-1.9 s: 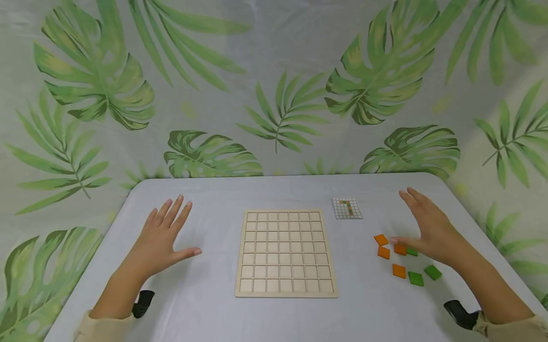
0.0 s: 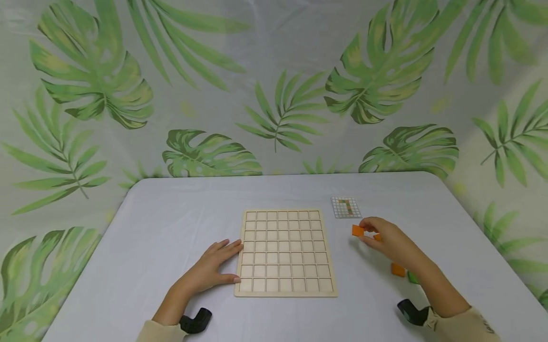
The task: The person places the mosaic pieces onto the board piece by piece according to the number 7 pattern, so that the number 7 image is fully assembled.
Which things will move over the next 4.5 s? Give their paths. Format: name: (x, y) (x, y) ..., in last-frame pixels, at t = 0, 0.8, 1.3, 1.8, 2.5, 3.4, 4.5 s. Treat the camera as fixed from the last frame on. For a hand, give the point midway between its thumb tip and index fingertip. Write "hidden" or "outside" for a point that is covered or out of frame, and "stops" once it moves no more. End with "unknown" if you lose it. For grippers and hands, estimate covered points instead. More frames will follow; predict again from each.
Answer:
orange square mosaic tile: (358, 231) (280, 218) (273, 225) stops
green square mosaic tile: (410, 248) (410, 248) (410, 248) (410, 248) (410, 248) (410, 248) (343, 207)
right hand: (361, 232) (285, 219) (277, 225) (276, 225) (306, 216) (407, 245) (345, 207)

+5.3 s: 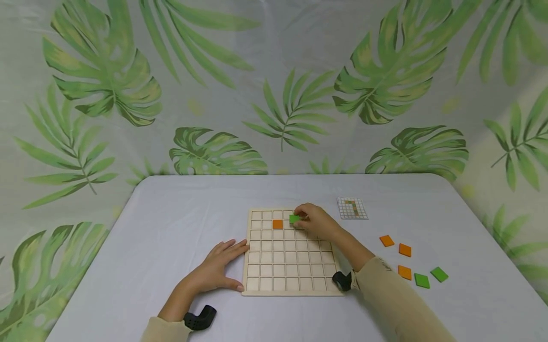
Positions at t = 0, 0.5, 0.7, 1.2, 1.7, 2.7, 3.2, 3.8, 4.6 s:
orange square mosaic tile: (386, 240) (386, 240) (386, 240) (386, 240) (386, 240) (381, 235) (342, 212) (305, 215) (299, 224)
right hand: (297, 219) (292, 224) (292, 223) (311, 212) (374, 220) (382, 235) (344, 212) (308, 216) (305, 218)

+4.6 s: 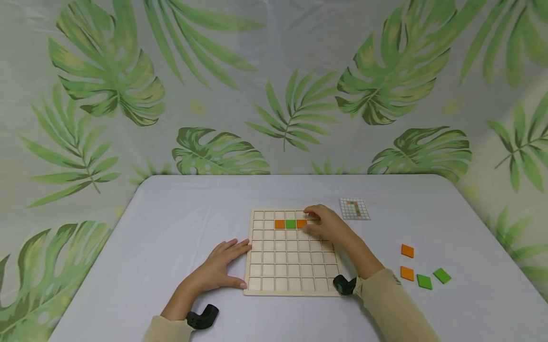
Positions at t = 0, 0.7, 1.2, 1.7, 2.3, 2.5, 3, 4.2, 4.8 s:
green square mosaic tile: (425, 281) (425, 281) (424, 281) (423, 281) (400, 257) (375, 244) (316, 231) (303, 235) (303, 235)
right hand: (307, 218) (371, 227) (411, 262) (420, 282) (401, 257) (376, 244) (320, 231) (314, 226) (386, 244)

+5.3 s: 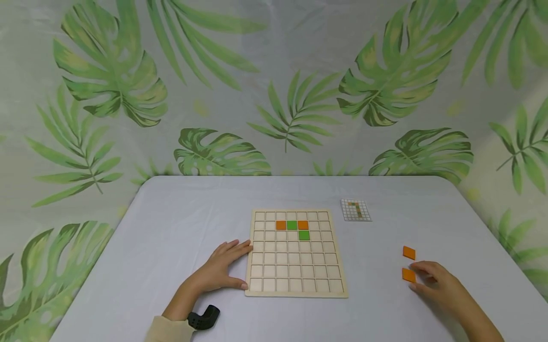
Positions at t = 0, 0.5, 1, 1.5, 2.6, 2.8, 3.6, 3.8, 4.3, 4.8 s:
orange square mosaic tile: (408, 276) (395, 262) (339, 242) (309, 245) stops
green square mosaic tile: (444, 277) (444, 277) (444, 277) (444, 277) (444, 277) (444, 277) (444, 276) (444, 276) (393, 253) (327, 256)
right hand: (410, 275) (398, 262) (344, 243) (313, 244) (349, 239) (380, 244) (444, 272) (445, 273) (395, 253) (330, 255)

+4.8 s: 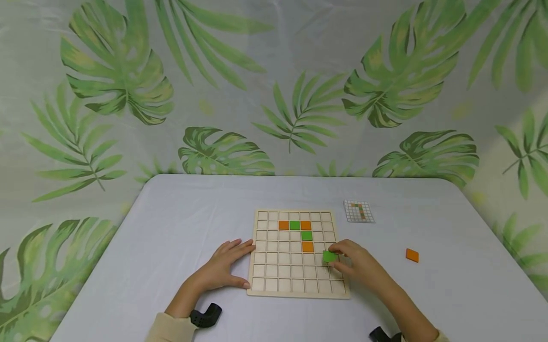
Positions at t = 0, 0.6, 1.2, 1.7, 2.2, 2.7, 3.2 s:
green square mosaic tile: (330, 257) (309, 258) stops
orange square mosaic tile: (412, 255) (412, 255) (412, 255) (412, 255) (412, 255) (383, 247) (331, 258)
right hand: (332, 256) (312, 257) (335, 248) (394, 245) (411, 253) (382, 247) (332, 259)

